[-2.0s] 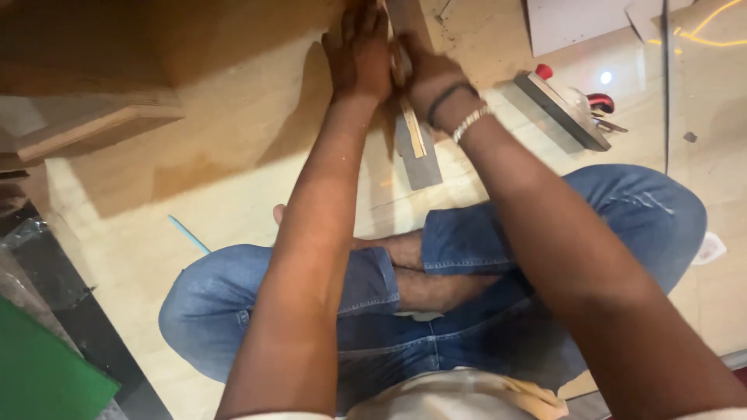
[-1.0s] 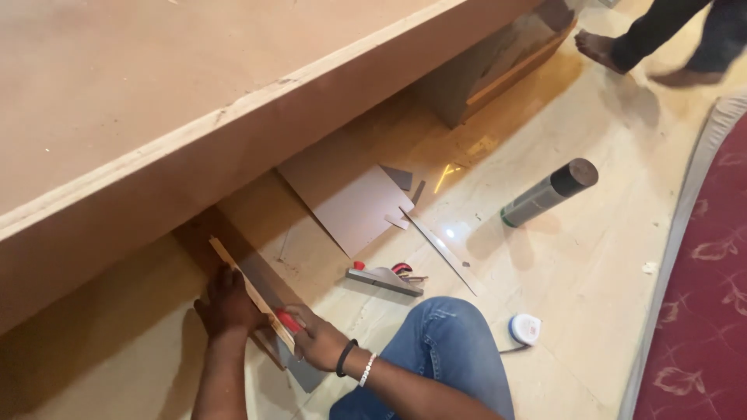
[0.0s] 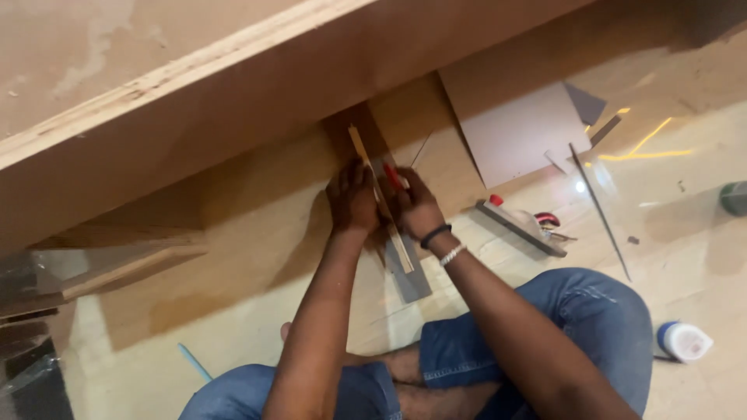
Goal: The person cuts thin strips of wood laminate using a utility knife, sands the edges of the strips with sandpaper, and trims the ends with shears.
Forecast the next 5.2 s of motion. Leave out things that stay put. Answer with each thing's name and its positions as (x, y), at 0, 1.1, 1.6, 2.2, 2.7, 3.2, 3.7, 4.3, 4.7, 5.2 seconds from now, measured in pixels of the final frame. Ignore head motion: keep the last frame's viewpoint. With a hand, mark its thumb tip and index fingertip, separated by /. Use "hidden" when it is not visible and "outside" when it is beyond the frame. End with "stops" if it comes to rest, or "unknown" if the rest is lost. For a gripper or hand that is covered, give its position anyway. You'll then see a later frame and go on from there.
red utility knife: (394, 178) hidden hidden (420, 233) (380, 165) hidden hidden (436, 233) (422, 223) (422, 223)
narrow plywood straightedge stick: (381, 198) (388, 192) (385, 193) (383, 189) (383, 194) (388, 190) (382, 215) (372, 199) (329, 183) (345, 182)
left hand: (376, 199)/(367, 164) (382, 189)/(378, 161) (389, 217)/(371, 157) (391, 217)/(371, 156) (380, 190)/(372, 163) (390, 207)/(375, 168) (373, 187)/(360, 155) (397, 248)/(356, 217) (338, 218)/(330, 213) (350, 211)/(333, 212)
right hand: (402, 191)/(399, 171) (393, 203)/(391, 172) (431, 269)/(415, 237) (435, 252)/(425, 219) (379, 176)/(383, 149) (372, 159)/(382, 137) (413, 257)/(401, 229) (441, 252)/(450, 211) (419, 246)/(420, 232) (404, 247)/(410, 247)

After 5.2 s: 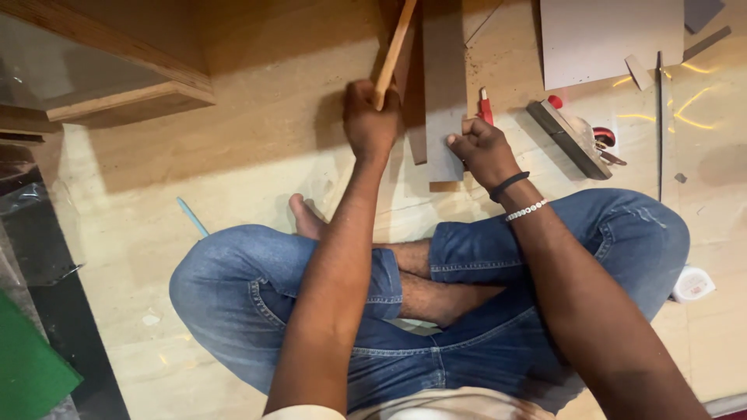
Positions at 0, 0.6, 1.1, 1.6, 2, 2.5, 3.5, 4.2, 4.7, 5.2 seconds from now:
narrow plywood straightedge stick: (396, 49) (394, 71) stops
notched grey and white laminate strip: (444, 87) (452, 94) (461, 97) (479, 105) (476, 104) (472, 116) (601, 118) (686, 74) (656, 109) (624, 119)
left hand: (394, 88)/(373, 87) (449, 100)/(435, 107) (461, 114)/(454, 116) (458, 130)/(447, 135) (467, 114)/(439, 126) (467, 115)/(442, 125) (568, 107)/(555, 99) (581, 113)/(571, 100) (575, 100)/(561, 93) (563, 104)/(549, 94)
right hand: (448, 138)/(453, 140) (465, 119)/(459, 117) (461, 125)/(466, 130) (482, 111)/(485, 120) (474, 114)/(484, 128) (479, 111)/(484, 118) (575, 103)/(583, 95) (580, 109)/(587, 112) (611, 103)/(603, 95) (607, 93)/(582, 93)

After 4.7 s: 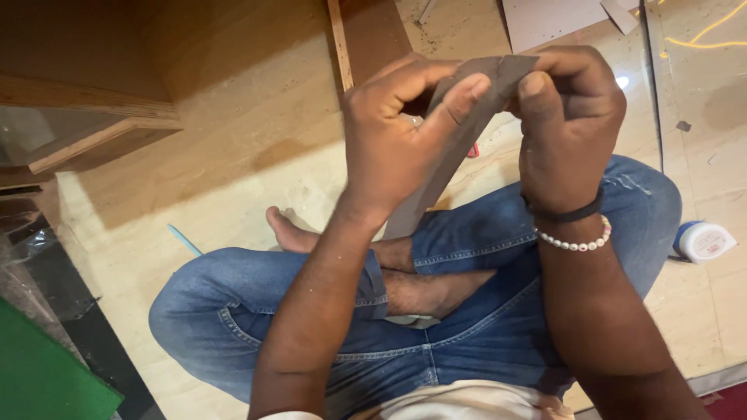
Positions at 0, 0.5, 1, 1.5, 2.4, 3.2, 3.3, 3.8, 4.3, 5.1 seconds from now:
notched grey and white laminate strip: (458, 140) (453, 140) (457, 140) (473, 106) (473, 102) (469, 108) (469, 108) (459, 102) (471, 90) (456, 79)
left hand: (482, 83)/(473, 73) (478, 86)/(468, 73) (484, 91)/(477, 87) (488, 95)/(483, 85) (471, 91)/(438, 108) (480, 88)/(443, 115) (479, 89)/(443, 116) (465, 93)/(433, 120) (480, 83)/(442, 110) (466, 92)/(432, 114)
right hand: (531, 78)/(531, 65) (535, 62)/(518, 60) (498, 82)/(504, 84) (500, 88)/(514, 91) (491, 86)/(512, 100) (491, 82)/(506, 86) (491, 80)/(505, 90) (477, 94)/(487, 90) (488, 79)/(498, 81) (471, 80)/(484, 78)

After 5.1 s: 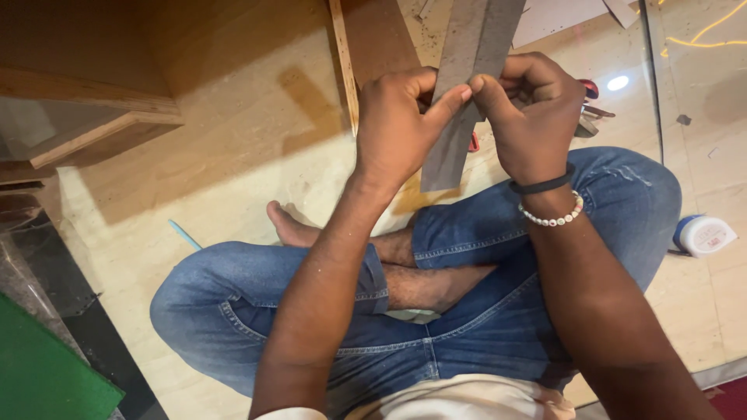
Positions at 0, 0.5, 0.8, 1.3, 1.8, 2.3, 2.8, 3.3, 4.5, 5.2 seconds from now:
notched grey and white laminate strip: (461, 76) (457, 74) (453, 75) (452, 72) (444, 80) (435, 79) (406, 76) (434, 88) (391, 98) (414, 93)
narrow grey laminate offcut: hidden hidden hidden hidden (533, 26) (514, 29) (485, 0) stops
left hand: (471, 89)/(437, 111) (464, 94)/(452, 96) (456, 92)/(439, 102) (459, 83)/(429, 100) (448, 94)/(442, 98) (439, 89)/(437, 86) (406, 72)/(398, 81) (405, 95)/(428, 112) (354, 82)/(358, 86) (397, 72)/(394, 82)
right hand: (476, 77)/(490, 75) (477, 76)/(487, 69) (468, 89)/(475, 85) (468, 79)/(475, 80) (511, 53)/(513, 51) (499, 62)/(498, 46) (472, 82)/(481, 57) (450, 76)/(455, 67) outside outside

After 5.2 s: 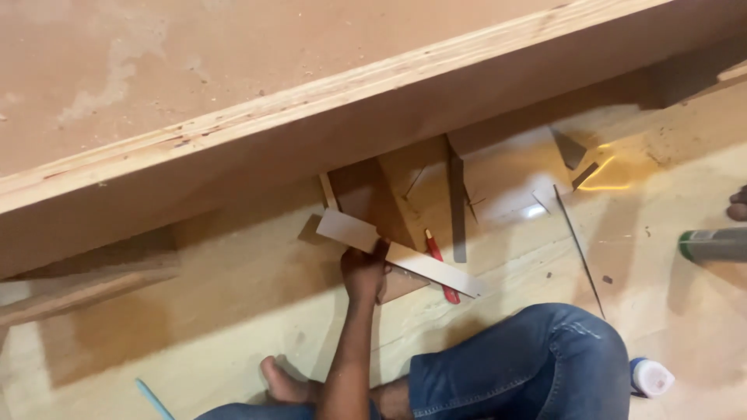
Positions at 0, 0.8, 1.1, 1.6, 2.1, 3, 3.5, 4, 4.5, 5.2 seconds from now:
notched grey and white laminate strip: (399, 255) (398, 263) (405, 217) (333, 268) (312, 246) (307, 252) (303, 255) (308, 255) (303, 255) (316, 254)
chisel with blue and red handle: hidden hidden hidden (453, 290) (401, 296) (388, 313) (390, 312) (389, 309) stops
left hand: (386, 239)/(381, 244) (386, 245)/(382, 250) (394, 209)/(389, 209) (325, 255)/(327, 258) (299, 239)/(307, 241) (304, 248)/(311, 255) (298, 247)/(306, 252) (302, 248)/(310, 252) (298, 249)/(305, 247) (307, 248)/(309, 251)
right hand: (494, 203)/(505, 196) (565, 213)/(592, 186) (504, 313)/(517, 282) (450, 353)/(454, 309) (426, 345)/(414, 301) (417, 362)/(406, 314) (420, 362)/(408, 313) (419, 360)/(408, 313) (414, 360)/(403, 313) (419, 355)/(405, 308)

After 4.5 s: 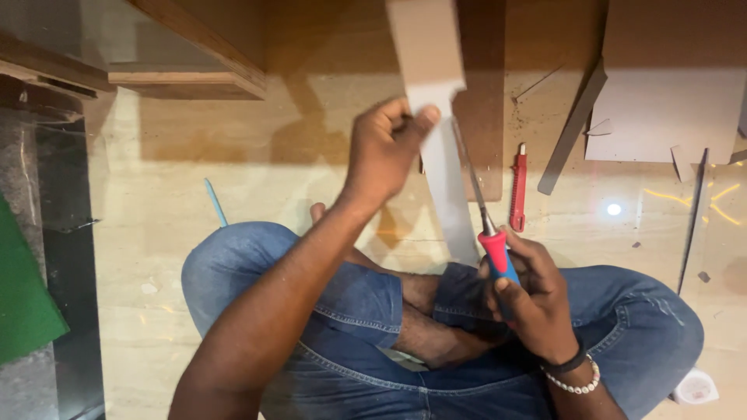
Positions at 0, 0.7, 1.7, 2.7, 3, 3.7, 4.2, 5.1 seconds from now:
notched grey and white laminate strip: (437, 126) (446, 134) (511, 169) (498, 188) (483, 196) (445, 200) (441, 139) (469, 115)
chisel with blue and red handle: (487, 219) (492, 218) (567, 203) (543, 207) (519, 215) (506, 213) (529, 209) (577, 195)
left hand: (437, 116)/(440, 121) (442, 122)/(439, 129) (495, 216)/(497, 216) (490, 174)/(483, 152) (474, 152)/(470, 137) (453, 140)/(443, 149) (450, 120)/(439, 109) (487, 186)/(464, 121)
right hand: (500, 279)/(504, 232) (507, 277)/(508, 230) (579, 266)/(557, 223) (501, 275)/(536, 223) (484, 283)/(514, 228) (494, 271)/(512, 224) (519, 266)/(532, 222) (578, 237)/(569, 209)

